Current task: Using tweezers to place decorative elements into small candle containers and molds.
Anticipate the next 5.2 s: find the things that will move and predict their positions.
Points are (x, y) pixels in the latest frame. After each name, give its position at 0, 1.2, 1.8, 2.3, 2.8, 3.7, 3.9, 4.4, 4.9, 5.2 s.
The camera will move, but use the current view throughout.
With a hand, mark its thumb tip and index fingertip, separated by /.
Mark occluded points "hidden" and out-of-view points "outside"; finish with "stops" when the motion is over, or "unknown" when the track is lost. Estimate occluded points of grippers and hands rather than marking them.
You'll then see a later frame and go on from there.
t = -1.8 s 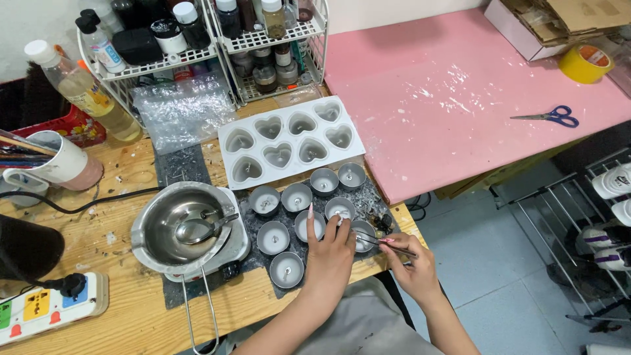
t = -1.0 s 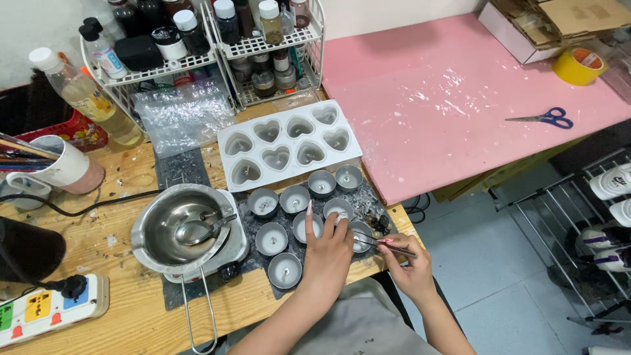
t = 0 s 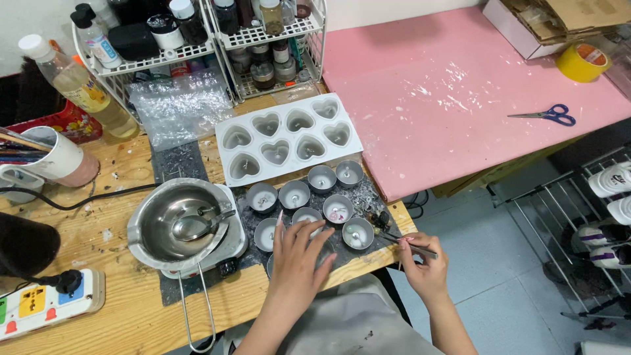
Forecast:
metal tweezers: (408, 246) (347, 256) (397, 256) (422, 255) (430, 233) (428, 227) (433, 214) (377, 184) (338, 208) (336, 209)
black bow charm: hidden hidden hidden hidden (383, 218) (393, 210) (391, 197) (340, 186) (314, 217) (315, 215)
small yellow charm: (379, 232) hidden hidden hidden (322, 250) stops
left hand: (333, 259)/(329, 231) (326, 277)/(318, 249) (327, 273)/(321, 247) (328, 275)/(323, 249) (337, 267)/(315, 227) (347, 239)/(327, 205) (346, 228)/(327, 195) (306, 216)/(300, 189) (312, 241)/(306, 212) (312, 238)/(311, 218)
right hand: (402, 243)/(410, 241) (338, 260)/(344, 253) (390, 258)/(399, 252) (410, 255)/(423, 251) (426, 234)/(438, 228) (425, 226)/(437, 226) (429, 212)/(447, 211) (376, 185)/(391, 174) (332, 213)/(335, 200) (329, 213)/(333, 201)

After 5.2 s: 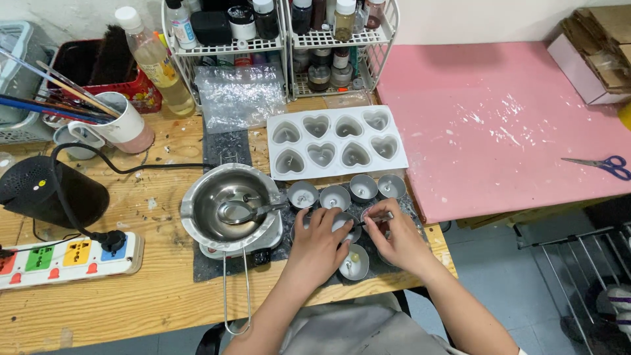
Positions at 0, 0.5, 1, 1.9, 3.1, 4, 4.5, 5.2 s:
metal tweezers: (375, 220) (371, 223) (473, 228) (459, 256) (342, 263) (337, 266) (334, 266) (336, 260)
left hand: (347, 244)/(348, 224) (346, 244)/(348, 225) (344, 244)/(349, 226) (347, 257)/(350, 237) (323, 285)/(316, 264) (314, 293)/(305, 273) (314, 294)/(304, 273) (306, 293)/(305, 265)
right hand: (367, 222)/(373, 211) (364, 229)/(370, 215) (462, 229)/(486, 218) (451, 255)/(464, 247) (334, 270)/(337, 256) (334, 272)/(337, 258) (330, 274)/(332, 260) (334, 266)/(341, 252)

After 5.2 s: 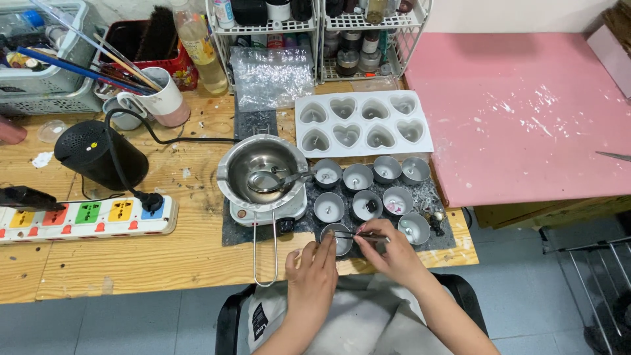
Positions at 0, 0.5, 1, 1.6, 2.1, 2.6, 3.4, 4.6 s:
metal tweezers: (361, 236) (397, 238) (434, 245) (481, 243) (484, 237) (412, 191) (415, 167) (502, 195)
black bow charm: hidden hidden hidden (444, 218) (443, 215) (377, 180) hidden hidden
left hand: (329, 266)/(330, 240) (325, 263)/(331, 234) (328, 265)/(335, 235) (393, 269)/(392, 241) (387, 262)/(387, 235) (357, 250)/(346, 216) (368, 203)/(366, 180) (364, 197)/(365, 176)
right hand: (358, 242)/(366, 228) (392, 242)/(407, 228) (420, 246)/(441, 233) (474, 244)/(494, 238) (478, 234)/(502, 231) (406, 193)/(421, 181) (409, 172)/(422, 156) (497, 196)/(525, 187)

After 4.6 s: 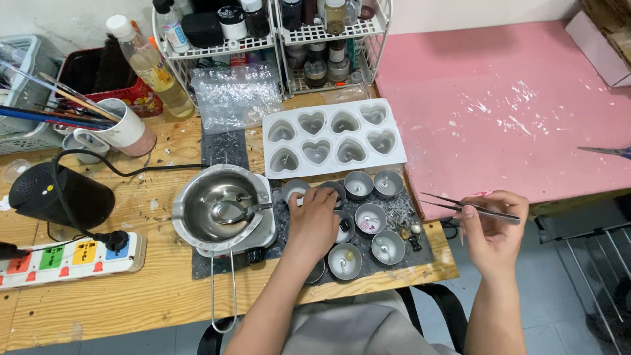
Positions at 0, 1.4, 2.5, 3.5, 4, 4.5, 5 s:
metal tweezers: (470, 207) (457, 256) (375, 228) (489, 232) (437, 255) (457, 244) (460, 247)
black bow charm: (415, 244) (409, 237) (304, 228) stops
left hand: (333, 217)/(333, 194) (301, 269)/(301, 246) (311, 259)/(306, 243) (318, 249)/(305, 231) (325, 258)/(326, 238) (331, 260)/(331, 245) (378, 273)/(384, 252)
right hand: (466, 208)/(493, 197) (446, 251)/(472, 244) (367, 229)/(382, 212) (484, 228)/(511, 225) (428, 256)/(438, 245) (448, 240)/(465, 236) (457, 247)/(473, 244)

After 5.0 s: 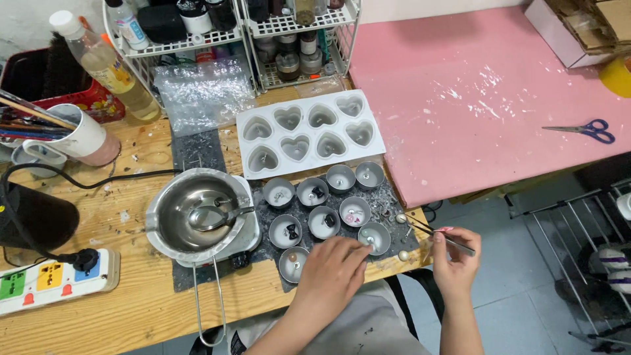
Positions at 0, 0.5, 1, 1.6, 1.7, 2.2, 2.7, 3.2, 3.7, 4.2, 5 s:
metal tweezers: (441, 236) (416, 223) (424, 224) (418, 220) (426, 218) (306, 180) (293, 182) (335, 166) (379, 161) (329, 174) (284, 187)
left hand: (363, 269)/(368, 248) (377, 260)/(381, 224) (375, 266)/(378, 230) (336, 264)/(329, 233) (330, 265)/(318, 232) (318, 241)/(284, 210) (310, 232)/(281, 203) (304, 210)/(287, 191) (304, 203)/(289, 195) (308, 235)/(289, 207) (306, 228)/(280, 206)
right hand: (438, 235)/(452, 231) (410, 226)/(422, 218) (416, 222)/(428, 215) (411, 222)/(423, 212) (416, 219)/(428, 208) (306, 183)/(307, 170) (291, 187)/(292, 173) (330, 170)/(336, 152) (377, 162)/(388, 144) (330, 176)/(332, 156) (282, 190)/(282, 179)

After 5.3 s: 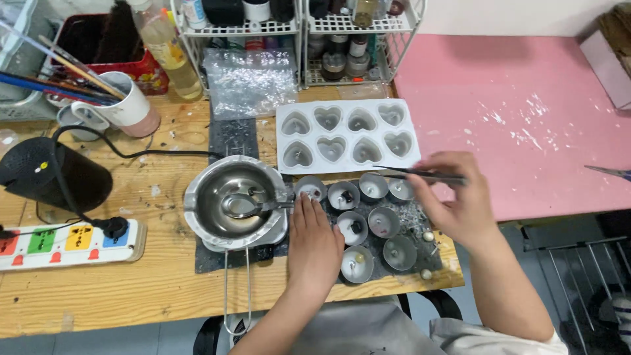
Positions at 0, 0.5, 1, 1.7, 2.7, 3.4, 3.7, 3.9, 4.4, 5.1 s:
metal tweezers: (420, 175) (475, 248) (477, 263) (483, 264) (452, 251) (445, 242) (447, 242) (456, 242) (435, 191) (468, 190)
left hand: (336, 227)/(311, 201) (407, 273)/(407, 231) (404, 271)/(408, 229) (425, 261)/(427, 256) (403, 236)/(406, 229) (401, 241)/(404, 228) (400, 233)/(404, 215) (394, 224)/(397, 203) (399, 205)/(401, 186) (407, 204)/(401, 186)
right hand: (414, 179)/(431, 161) (468, 253)/(487, 242) (472, 264)/(489, 255) (481, 265)/(500, 258) (446, 255)/(461, 247) (442, 244)/(458, 238) (443, 242)/(458, 237) (449, 240)/(465, 235) (432, 191)/(443, 181) (462, 191)/(479, 181)

